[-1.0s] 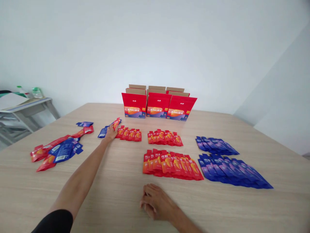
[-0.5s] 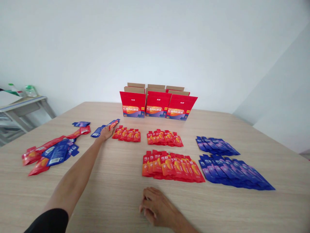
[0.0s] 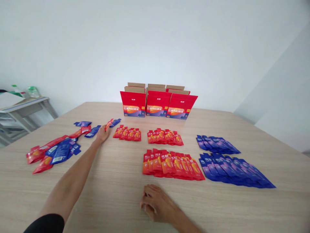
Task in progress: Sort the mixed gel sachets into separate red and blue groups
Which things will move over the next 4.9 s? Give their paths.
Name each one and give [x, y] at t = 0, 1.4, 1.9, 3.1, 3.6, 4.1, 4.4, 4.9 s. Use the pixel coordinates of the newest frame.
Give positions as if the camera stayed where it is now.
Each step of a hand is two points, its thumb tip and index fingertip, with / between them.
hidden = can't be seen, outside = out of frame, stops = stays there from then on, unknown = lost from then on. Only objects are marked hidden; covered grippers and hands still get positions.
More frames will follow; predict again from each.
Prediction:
red gel sachet: [109, 124] [115, 129] [115, 130] [111, 135] [111, 135] [111, 135] [111, 135] hidden
red gel sachet: [44, 165] [44, 165] [44, 165] [44, 165] [67, 154] [87, 145] [99, 139] [115, 131]
blue gel sachet: [62, 151] [62, 151] [62, 151] [84, 157] [83, 161] stops
left hand: [109, 129]/[106, 126] [119, 134]/[119, 129] [118, 135]/[118, 130] [80, 160]/[73, 156] unknown

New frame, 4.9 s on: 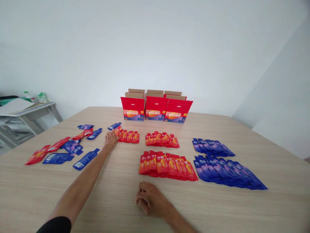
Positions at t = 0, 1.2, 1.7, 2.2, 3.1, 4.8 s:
red gel sachet: [38, 156] [38, 155] [40, 153] [41, 151] [120, 132] hidden
left hand: [118, 136]/[113, 131] [45, 155]/[39, 157] unknown

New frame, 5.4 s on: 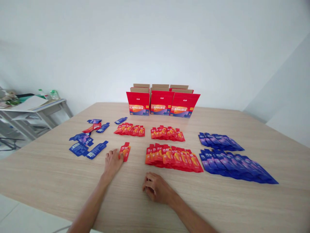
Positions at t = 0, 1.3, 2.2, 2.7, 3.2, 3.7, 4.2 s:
red gel sachet: [124, 152] [132, 126] hidden hidden hidden hidden hidden
red gel sachet: [97, 126] [97, 126] [98, 125] [108, 132] [122, 140] [142, 153] [151, 162]
left hand: [121, 154]/[118, 150] [137, 129]/[129, 123] [102, 129]/[99, 127] unknown
right hand: [148, 189]/[143, 192] [146, 192]/[143, 194] [147, 192]/[142, 194] [148, 192]/[143, 194] [148, 192]/[142, 194] [149, 172]/[143, 177] [149, 173]/[149, 184]

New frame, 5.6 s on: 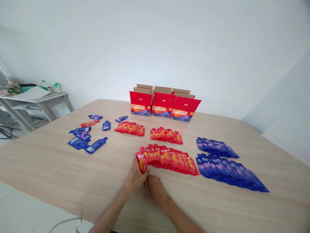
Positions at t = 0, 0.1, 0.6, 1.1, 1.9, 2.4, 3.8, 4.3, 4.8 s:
red gel sachet: [142, 161] [142, 161] [126, 124] [129, 124] hidden hidden hidden hidden hidden
red gel sachet: [88, 124] [88, 124] [88, 124] [88, 124] [92, 122] [93, 122] [97, 112] [125, 122] [124, 124]
left hand: [150, 167]/[140, 155] [149, 168]/[140, 155] [129, 128]/[122, 124] [134, 126]/[131, 124] unknown
right hand: [141, 176]/[140, 185] [140, 179]/[139, 185] [141, 184]/[141, 189] [141, 181]/[139, 187] [141, 179]/[141, 188] stops

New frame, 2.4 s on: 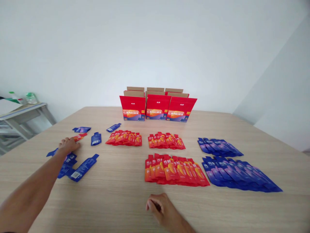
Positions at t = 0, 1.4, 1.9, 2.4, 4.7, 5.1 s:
red gel sachet: [79, 137] [82, 126] [118, 133] [118, 135] hidden hidden
blue gel sachet: [84, 168] [84, 168] hidden hidden [140, 199] [144, 199]
left hand: [81, 142]/[76, 139] [86, 128]/[78, 126] [122, 134]/[119, 131] [121, 135]/[119, 132] [136, 199]/[134, 183] [143, 204]/[138, 184]
right hand: [146, 201]/[147, 213] [145, 202]/[147, 215] [144, 202]/[147, 214] [145, 203]/[146, 215] [138, 227]/[139, 191] [141, 225]/[142, 191]

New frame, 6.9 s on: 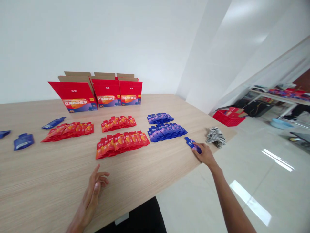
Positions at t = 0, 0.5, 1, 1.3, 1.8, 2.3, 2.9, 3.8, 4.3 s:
blue gel sachet: outside outside outside outside outside outside [105, 212] [145, 190] [186, 147]
left hand: [98, 180]/[99, 165] [98, 181]/[99, 166] [52, 185]/[57, 177] [9, 180]/outside outside [36, 199]/[33, 204] outside/[111, 224] [135, 181]/[134, 180] [133, 181]/[134, 174]
right hand: [193, 148]/[193, 144] [192, 147]/[193, 144] [187, 150]/[192, 143] [171, 159]/[173, 151] [171, 159]/[172, 152] [170, 161]/[170, 155] [121, 220]/[107, 208] [146, 201]/[146, 178] [185, 152]/[188, 145]

